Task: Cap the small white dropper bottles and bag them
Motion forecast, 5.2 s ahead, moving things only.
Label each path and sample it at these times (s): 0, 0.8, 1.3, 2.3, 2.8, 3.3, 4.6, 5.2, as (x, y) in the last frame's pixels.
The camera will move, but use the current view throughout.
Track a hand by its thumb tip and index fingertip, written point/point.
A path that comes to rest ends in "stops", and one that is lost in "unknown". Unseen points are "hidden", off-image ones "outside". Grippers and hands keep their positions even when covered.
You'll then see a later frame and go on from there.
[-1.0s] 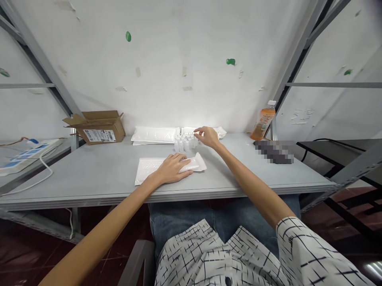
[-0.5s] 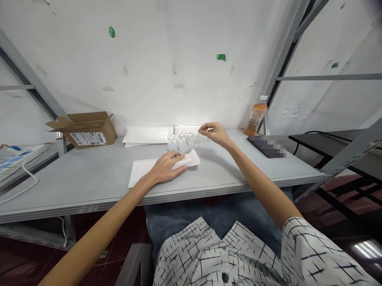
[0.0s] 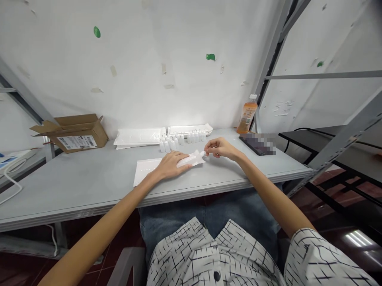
white padded mailer bag: (169, 167) (167, 165) (168, 165) (140, 120) (143, 136) stops
white padded mailer bag: (190, 130) (190, 130) (190, 130) (190, 130) (188, 127) (188, 128) (194, 117) (185, 157)
left hand: (192, 164)/(190, 157) (193, 166)/(192, 156) (189, 172)/(187, 153) (146, 121)/(145, 117) (157, 141)/(155, 131) (152, 138)/(151, 131) (143, 129)/(143, 125) (199, 167)/(197, 156)
right hand: (205, 152)/(206, 153) (199, 161)/(195, 164) (196, 162)/(193, 164) (215, 129)/(214, 130) (207, 132)/(202, 131) (206, 132)/(204, 134) (224, 124)/(219, 125) (207, 162)/(207, 164)

